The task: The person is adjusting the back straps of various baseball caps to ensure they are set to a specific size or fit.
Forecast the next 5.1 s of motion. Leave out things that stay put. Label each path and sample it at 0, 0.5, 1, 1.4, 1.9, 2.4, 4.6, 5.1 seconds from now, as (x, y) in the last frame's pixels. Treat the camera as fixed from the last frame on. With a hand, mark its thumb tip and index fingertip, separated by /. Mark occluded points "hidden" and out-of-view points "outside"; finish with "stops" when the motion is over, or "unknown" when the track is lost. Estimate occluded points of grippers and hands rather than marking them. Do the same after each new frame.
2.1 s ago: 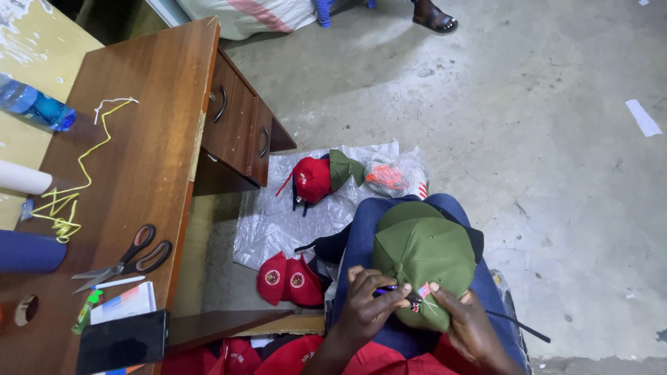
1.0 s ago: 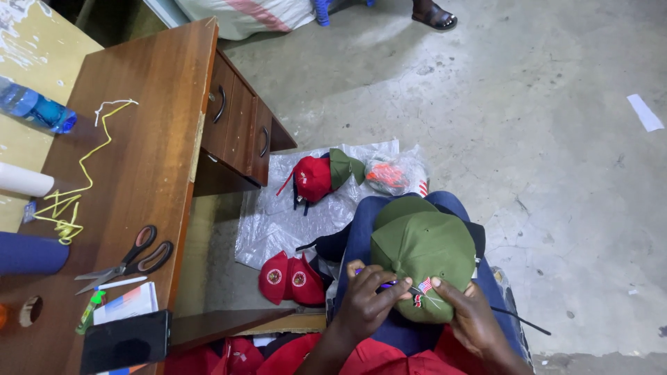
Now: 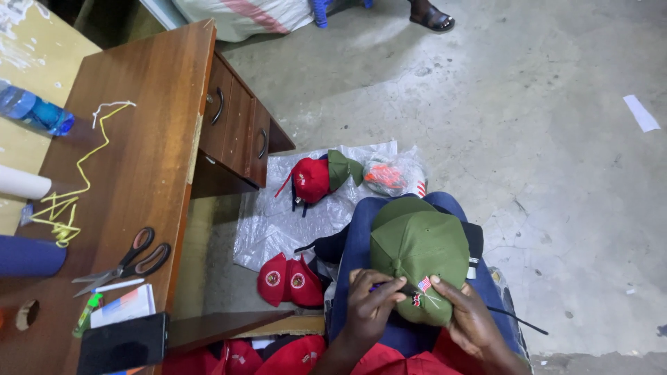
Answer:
olive green cap with flag embroidery: (419, 259) (421, 258) (416, 243) (419, 243) (417, 239) (419, 244) (424, 216) (408, 252)
purple thread snips: (394, 289) (406, 353) (394, 321) (386, 300) (416, 293) (389, 283) (130, 341) (130, 341)
left hand: (405, 292)/(405, 280) (429, 353)/(446, 332) (418, 305)/(425, 290) (395, 283)/(390, 260) (402, 282)/(413, 273) (401, 292)/(404, 266) (74, 313)/(72, 302) (93, 318)/(97, 329)
right hand: (433, 278)/(421, 265) (441, 271)/(420, 265) (450, 255)/(419, 247) (434, 264)/(424, 242) (421, 271)/(418, 250) (427, 270)/(423, 248) (441, 251)/(440, 234) (413, 281)/(417, 240)

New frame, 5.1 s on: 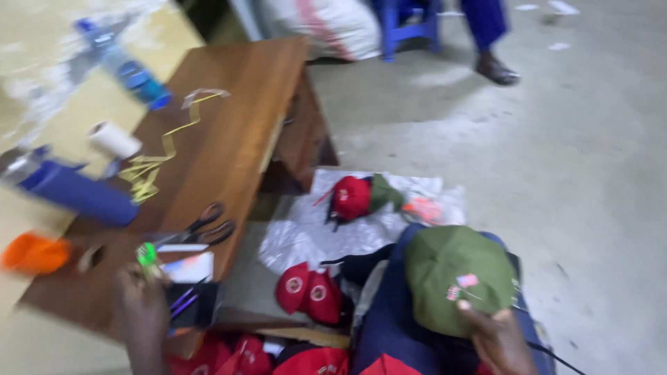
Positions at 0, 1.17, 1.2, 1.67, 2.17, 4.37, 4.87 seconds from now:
olive green cap with flag embroidery: (459, 277) (478, 274) (478, 274) (477, 274) (475, 273) (467, 267) (471, 279)
purple thread snips: (184, 301) (184, 301) (184, 301) (184, 301) (184, 301) (184, 301) (199, 299)
green lighter: (148, 260) (453, 294) (453, 294) (453, 290) (458, 296) (143, 304) (143, 304)
left hand: (151, 268)/(148, 279) (443, 277)/(450, 308) (443, 277)/(450, 308) (444, 274)/(449, 305) (450, 279)/(454, 307) (179, 308)/(179, 296) (188, 289)/(183, 305)
right hand: (461, 305)/(468, 268) (460, 314)/(458, 295) (461, 314)/(460, 296) (462, 314)/(459, 295) (460, 313)/(460, 296) (487, 300)/(488, 291) (490, 311)/(492, 281)

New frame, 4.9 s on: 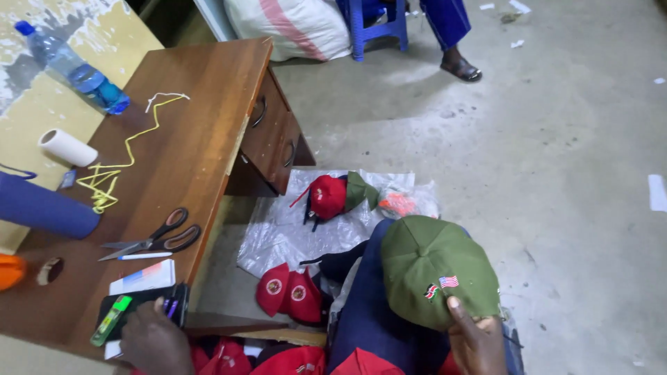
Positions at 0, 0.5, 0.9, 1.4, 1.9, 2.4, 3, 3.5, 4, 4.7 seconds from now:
purple thread snips: (172, 307) (307, 296) (417, 293) (418, 286) (430, 285) (434, 288) (439, 291) (436, 293) (438, 294) (457, 353)
left hand: (161, 298)/(156, 315) (296, 295)/(304, 286) (410, 302)/(428, 289) (418, 297)/(425, 271) (411, 295)/(430, 275) (427, 307)/(430, 279) (431, 303)/(438, 278) (427, 299)/(438, 283) (423, 296)/(436, 282) (468, 367)/(468, 332)
right hand: (454, 300)/(458, 271) (449, 298)/(449, 267) (453, 294)/(441, 271) (453, 291)/(440, 270) (457, 295)/(446, 269) (467, 283)/(441, 266) (461, 288)/(451, 265) (456, 291)/(442, 269) (456, 294)/(445, 270) (462, 273)/(440, 279)

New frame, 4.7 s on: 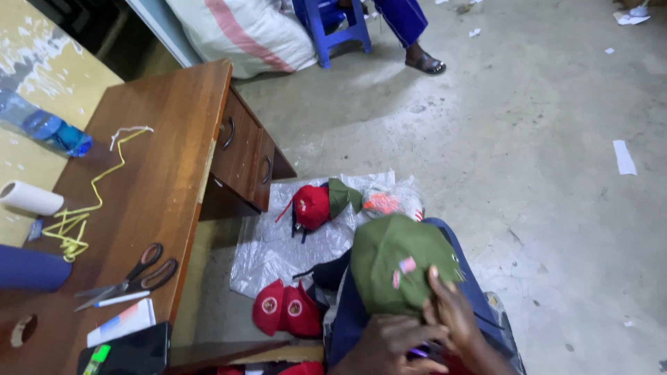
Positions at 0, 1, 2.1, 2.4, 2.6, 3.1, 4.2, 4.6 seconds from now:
olive green cap with flag embroidery: (402, 265) (417, 222) (395, 233) (393, 235) (396, 238) (400, 232) stops
purple thread snips: (421, 352) (408, 320) (365, 285) (391, 291) (397, 294) (365, 309) (382, 294) (384, 295)
left hand: (442, 361)/(439, 326) (400, 308)/(421, 301) (383, 279)/(388, 282) (415, 288)/(402, 284) (418, 290)/(407, 292) (407, 305)/(402, 289) (397, 283)/(398, 289) (394, 287)/(389, 297)
right hand: (431, 267)/(413, 276) (442, 247)/(426, 256) (422, 264)/(424, 285) (415, 271)/(416, 276) (423, 278)/(429, 289) (429, 276)/(427, 273) (425, 278)/(434, 277) (423, 274)/(435, 278)

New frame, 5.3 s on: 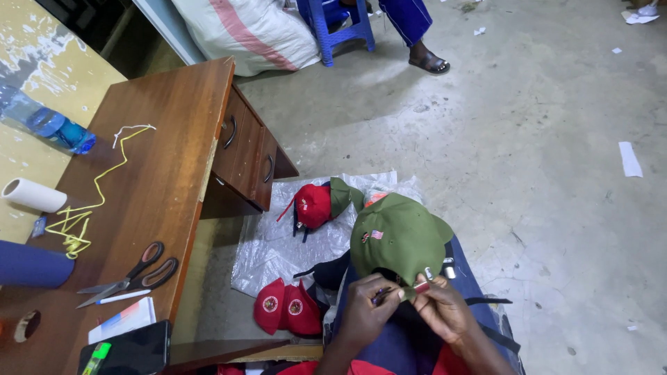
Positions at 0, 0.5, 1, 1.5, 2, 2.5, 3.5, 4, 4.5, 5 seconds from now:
purple thread snips: (381, 296) (384, 306) (388, 304) (392, 305) (375, 303) (385, 303) (367, 301) (374, 300) (384, 310) (395, 317)
left hand: (400, 291)/(401, 297) (407, 292)/(397, 301) (411, 290)/(402, 299) (416, 294)/(405, 304) (407, 297)/(402, 303) (411, 297)/(410, 295) (385, 293)/(374, 306) (389, 297)/(387, 299) (404, 296)/(387, 276) (388, 287)/(391, 273)
right hand: (416, 286)/(420, 272) (414, 288)/(426, 280) (412, 291)/(418, 282) (412, 295)/(418, 286) (406, 292)/(413, 293) (400, 300)/(400, 288) (400, 303)/(400, 298) (398, 307)/(399, 302) (411, 281)/(420, 261) (411, 287)/(409, 268)

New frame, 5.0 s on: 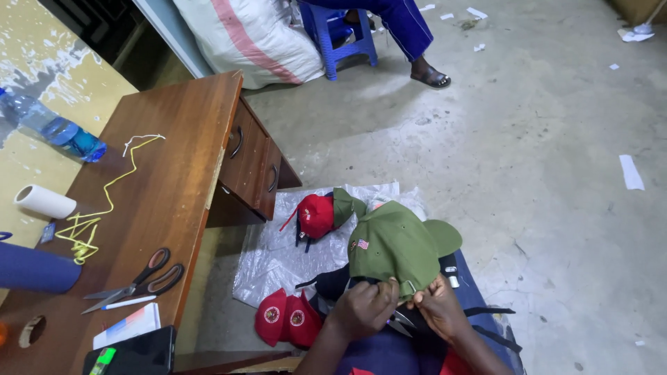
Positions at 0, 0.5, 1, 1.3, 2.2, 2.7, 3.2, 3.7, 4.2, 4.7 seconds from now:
olive green cap with flag embroidery: (399, 246) (383, 258) (399, 336) (382, 314) (346, 346) hidden hidden hidden hidden hidden
purple thread snips: (399, 323) (396, 323) hidden hidden hidden hidden hidden (433, 357) (433, 343) hidden
black cap with flag embroidery: (442, 275) (442, 275) (442, 275) (442, 275) (442, 275) (414, 281) (417, 283) (416, 270) (414, 261) (401, 263)
left hand: (392, 294)/(395, 279) (407, 321)/(403, 294) (375, 294)/(388, 286) (328, 268)/(334, 272) (315, 290)/(321, 293) (321, 315)/(326, 318) (387, 303)/(391, 294) (432, 337)/(446, 321) (423, 349)/(424, 323) (353, 297)/(357, 296)
right hand: (414, 295)/(413, 276) (415, 291)/(406, 279) (423, 288)/(413, 294) (433, 277)/(421, 267) outside (432, 307)/(433, 302) (429, 296)/(446, 315) (480, 259)/(430, 285) (460, 256)/(452, 258) (447, 283)/(463, 298)

